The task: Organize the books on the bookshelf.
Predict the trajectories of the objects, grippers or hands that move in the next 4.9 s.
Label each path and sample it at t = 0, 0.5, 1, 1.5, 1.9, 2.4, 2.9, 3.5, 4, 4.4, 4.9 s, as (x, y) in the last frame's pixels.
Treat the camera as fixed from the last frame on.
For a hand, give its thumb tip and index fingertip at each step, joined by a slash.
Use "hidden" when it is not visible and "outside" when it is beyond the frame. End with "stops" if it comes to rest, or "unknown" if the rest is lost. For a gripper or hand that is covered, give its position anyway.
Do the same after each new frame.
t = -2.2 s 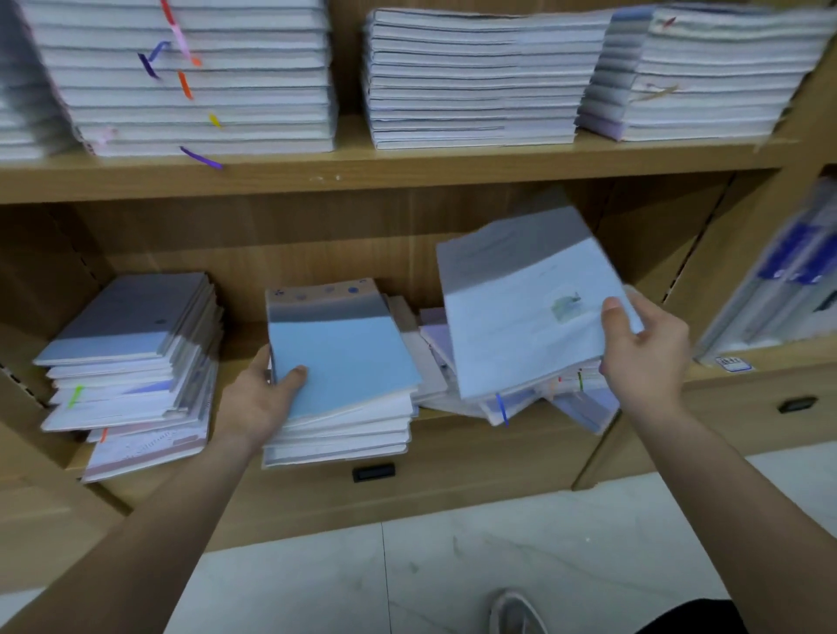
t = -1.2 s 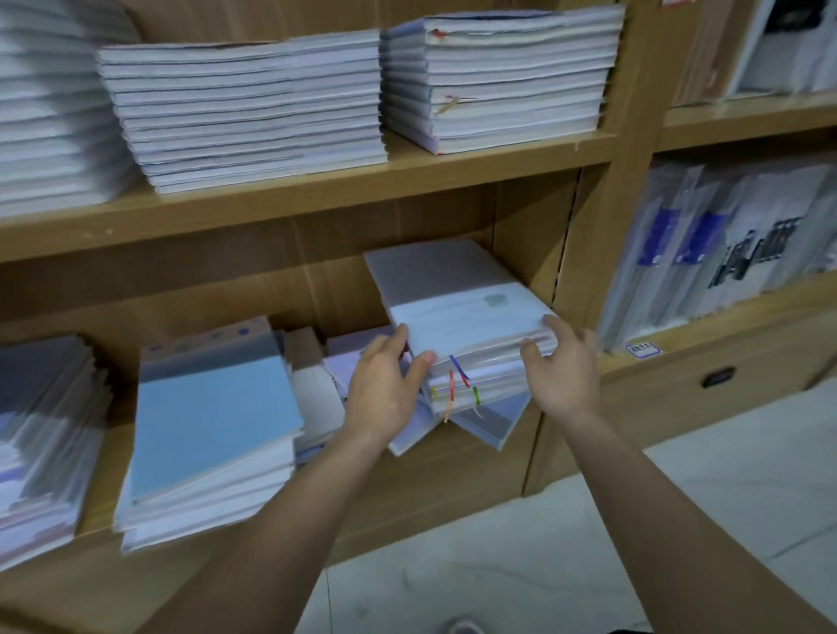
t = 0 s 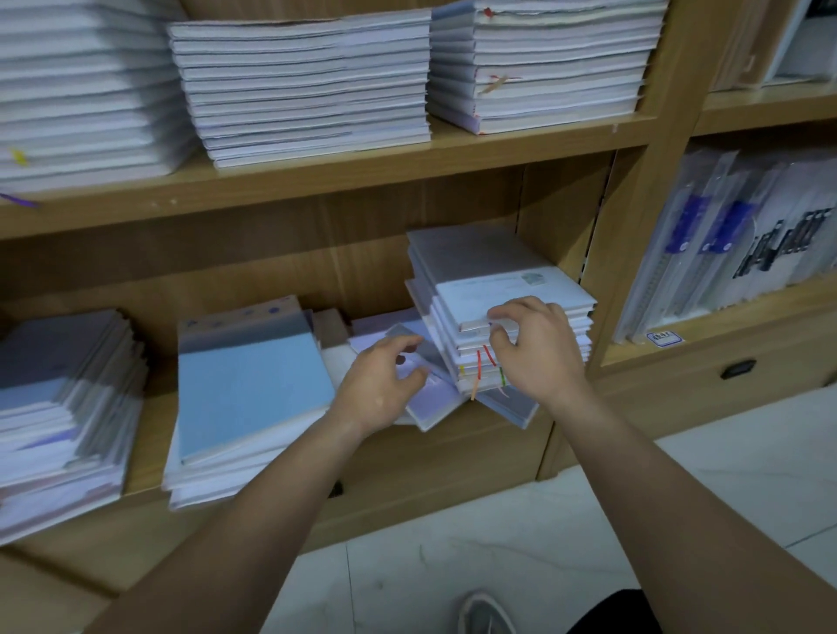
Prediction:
pale blue notebook with small green stamp: (492, 273) (492, 273) (492, 273) (492, 273) (492, 273) (492, 273) (488, 252) (487, 247) (483, 255) (493, 270) (491, 274)
white notebook with moon drawing: hidden hidden hidden hidden hidden hidden (493, 302) (496, 292) (491, 297) (461, 337) (462, 340)
left hand: (423, 365)/(417, 334) (258, 425)/(254, 397) (277, 420)/(278, 400) (238, 440)/(239, 408) (314, 413)/(312, 392) (465, 350)/(451, 311) (467, 339)/(459, 312) (477, 303)/(472, 281) (471, 306)/(473, 305) (450, 333)/(423, 320) (445, 339)/(430, 329)
right hand: (498, 325)/(489, 313) (369, 399)/(368, 372) (371, 399)/(369, 372) (313, 411)/(315, 382) (404, 345)/(393, 340) (493, 318)/(497, 300) (499, 263)/(506, 258) (509, 254)/(513, 262) (501, 270)/(510, 268) (476, 318)/(500, 291) (472, 317)/(483, 291)

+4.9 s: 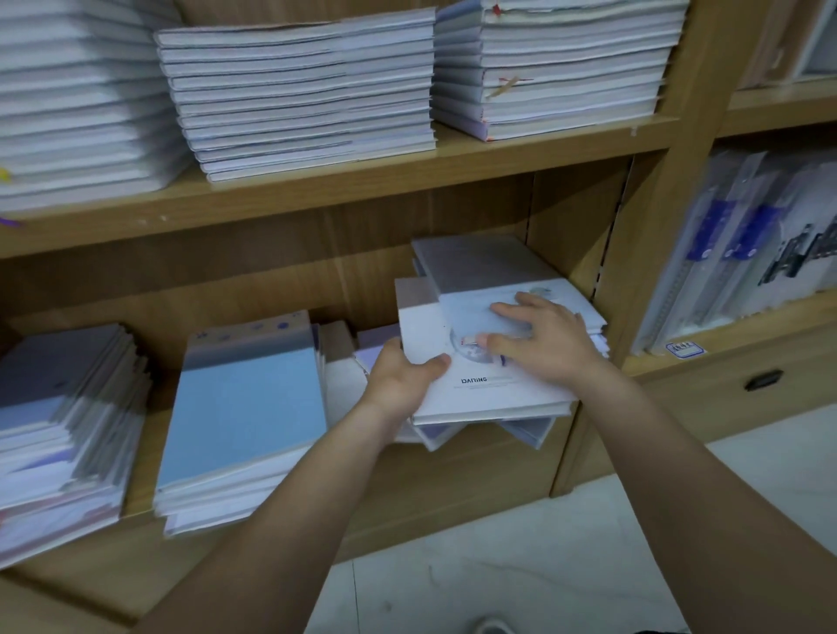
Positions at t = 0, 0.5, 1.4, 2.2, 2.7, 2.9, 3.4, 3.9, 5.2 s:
white notebook with moon drawing: (471, 356) (372, 393) (241, 387) stops
lavender notebook with mountain stamp: (370, 358) (370, 358) (370, 358) (370, 358) (413, 392) (414, 392) (411, 389) (418, 406) (447, 433)
left hand: (453, 355)/(436, 344) (329, 403)/(316, 369) (201, 411)/(185, 380) (376, 454)/(381, 431) (427, 421)/(402, 414) (431, 420)/(403, 413) (426, 401)/(407, 407) (435, 440)/(417, 459) (409, 426)/(375, 399)
right hand: (481, 331)/(492, 303) (475, 326)/(481, 311) (280, 425)/(297, 379) (450, 371)/(450, 344) (473, 402)/(490, 323) (469, 416)/(488, 321) (469, 416)/(488, 318) (459, 409)/(485, 317) (469, 404)/(483, 316)

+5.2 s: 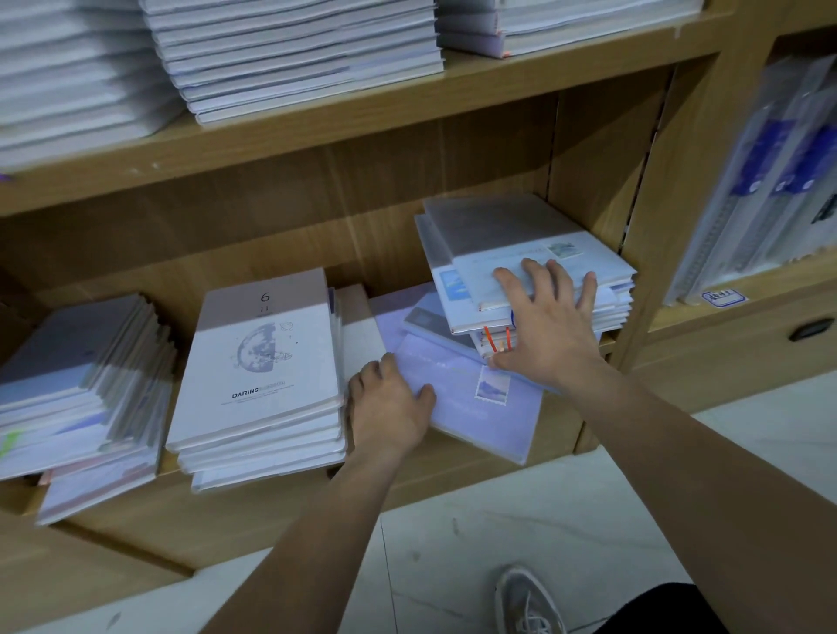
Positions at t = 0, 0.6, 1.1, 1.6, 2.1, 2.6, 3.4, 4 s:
lavender notebook with mountain stamp: (467, 390) (490, 405) (510, 414) (525, 424) (512, 450) (510, 456) (405, 464) (415, 359)
left hand: (427, 384)/(392, 359) (446, 392)/(421, 409) (464, 393)/(443, 406) (477, 385)/(460, 399) (466, 422)/(452, 441) (461, 406)/(443, 406) (347, 398)/(320, 389) (340, 302)/(338, 303)
right hand: (489, 360)/(501, 267) (491, 358)/(502, 266) (490, 357)/(501, 265) (489, 353)/(501, 266) (477, 355)/(498, 269) (478, 355)/(498, 273) (488, 347)/(496, 280) (496, 296)/(478, 308)

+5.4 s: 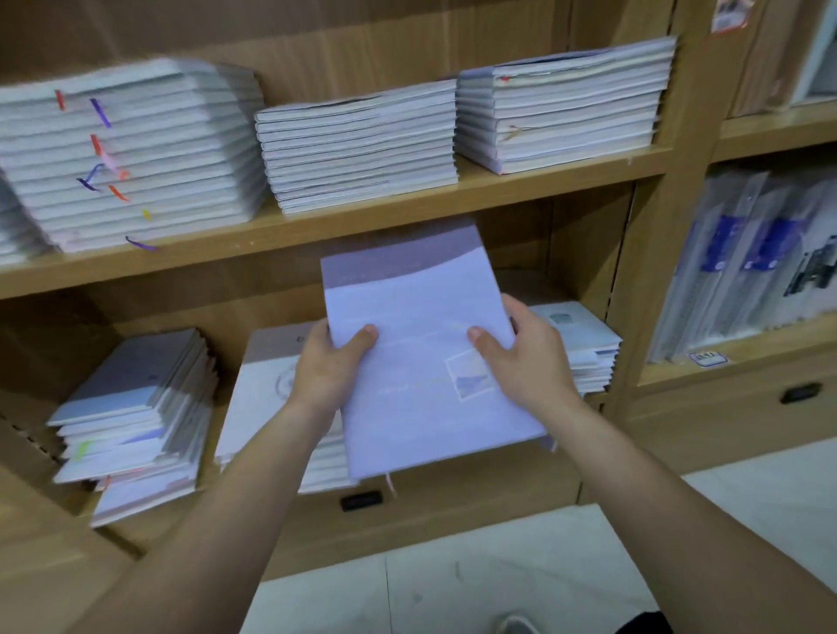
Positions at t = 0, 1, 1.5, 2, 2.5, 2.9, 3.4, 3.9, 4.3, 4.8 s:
stack of notebooks with a sky-blue cover: (324, 464) (324, 464) (324, 464) (284, 471) (256, 432) (258, 428) (269, 410) stops
white notebook with moon drawing: (271, 379) (271, 379) (271, 379) (287, 384) (254, 364) (230, 379) (225, 381) stops
lavender notebook with mountain stamp: (421, 346) (519, 305) (528, 307) stops
plain white notebooks: (381, 378) (381, 378) (381, 378) (381, 378) (381, 378) (381, 378) (334, 378) (326, 379) stops
left hand: (375, 327)/(367, 321) (420, 391)/(431, 395) (238, 436)/(230, 424) (243, 426)/(241, 419) (217, 401)/(223, 407) (225, 417)/(235, 396) (296, 432)/(258, 373) (287, 439)/(253, 381) (284, 439)/(251, 382) (280, 438)/(252, 382)
right hand: (475, 325)/(479, 297) (514, 343)/(519, 319) (362, 413)/(383, 393) (331, 412)/(343, 405) (284, 372)/(300, 369) (271, 380)/(288, 379) (345, 394)/(377, 399) (347, 412)/(373, 419) (371, 441)/(387, 407) (342, 416)/(378, 382)

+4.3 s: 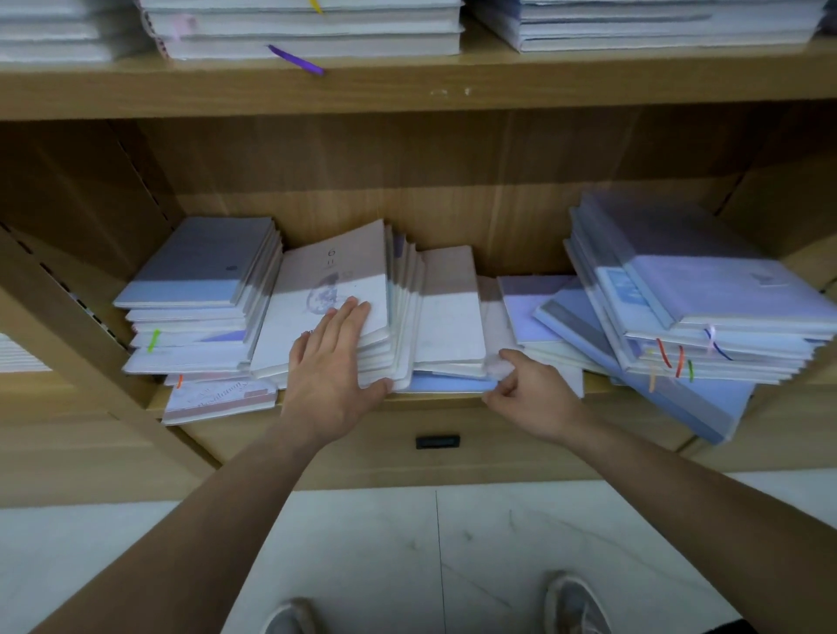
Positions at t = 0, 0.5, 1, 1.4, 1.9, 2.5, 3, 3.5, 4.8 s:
stack of notebooks with a sky-blue cover: (392, 342) (394, 341) (394, 339) (396, 331) (405, 345) (369, 378) stops
plain white notebooks: (449, 310) (449, 308) (447, 308) (449, 303) (487, 350) (512, 307) (339, 295) (330, 286) (328, 296)
left hand: (390, 373)/(359, 298) (387, 371)/(359, 298) (407, 376)/(364, 296) (410, 374)/(364, 295) (412, 380)/(375, 301) (376, 368)/(357, 314) (285, 368)/(272, 333) (308, 357)/(290, 325) (495, 417)/(488, 357)
right hand: (485, 391)/(499, 353) (461, 358)/(495, 323) (456, 313)/(472, 328) (455, 320)/(473, 306) (524, 364)/(538, 354) (558, 303)/(551, 289) (381, 275)/(383, 299) (381, 294)/(396, 276) (575, 372)/(594, 417)

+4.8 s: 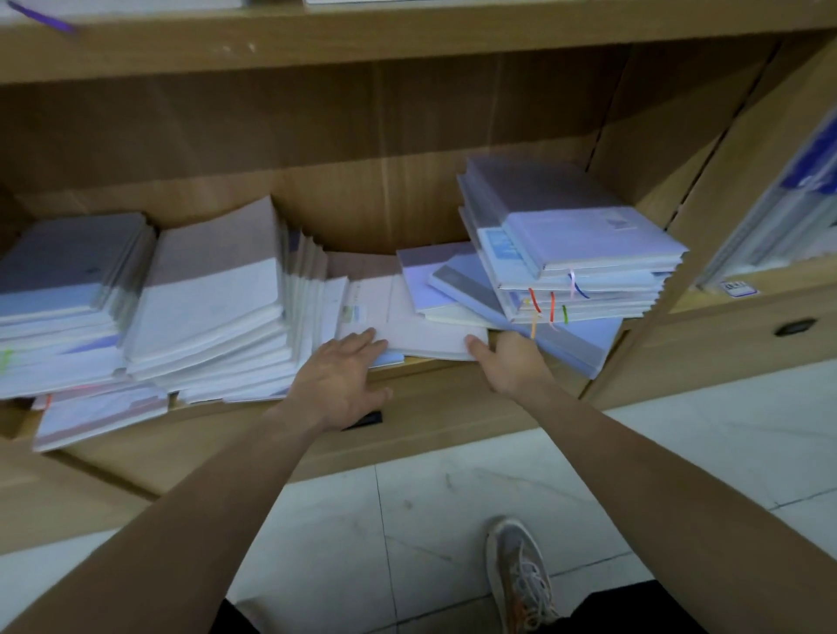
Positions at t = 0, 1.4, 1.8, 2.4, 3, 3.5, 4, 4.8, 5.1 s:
pale pink notebook with printed text: (405, 318) (410, 326) (409, 341) (409, 348) (423, 350) (417, 353) (417, 351) (422, 395) (416, 409)
left hand: (395, 384)/(386, 329) (389, 381)/(394, 331) (381, 383)/(383, 332) (465, 407)/(464, 372) (443, 397)/(423, 390) (440, 412)/(419, 424) (437, 389)/(442, 409) (391, 428)/(383, 424) (368, 419)/(361, 414)
right hand: (471, 331)/(492, 370) (470, 340)/(476, 374) (460, 368)/(484, 407) (526, 360)/(526, 355) (527, 349)/(549, 255) (519, 343)/(546, 245) (516, 344)/(546, 245) (507, 337)/(546, 243) (506, 331)/(547, 242)

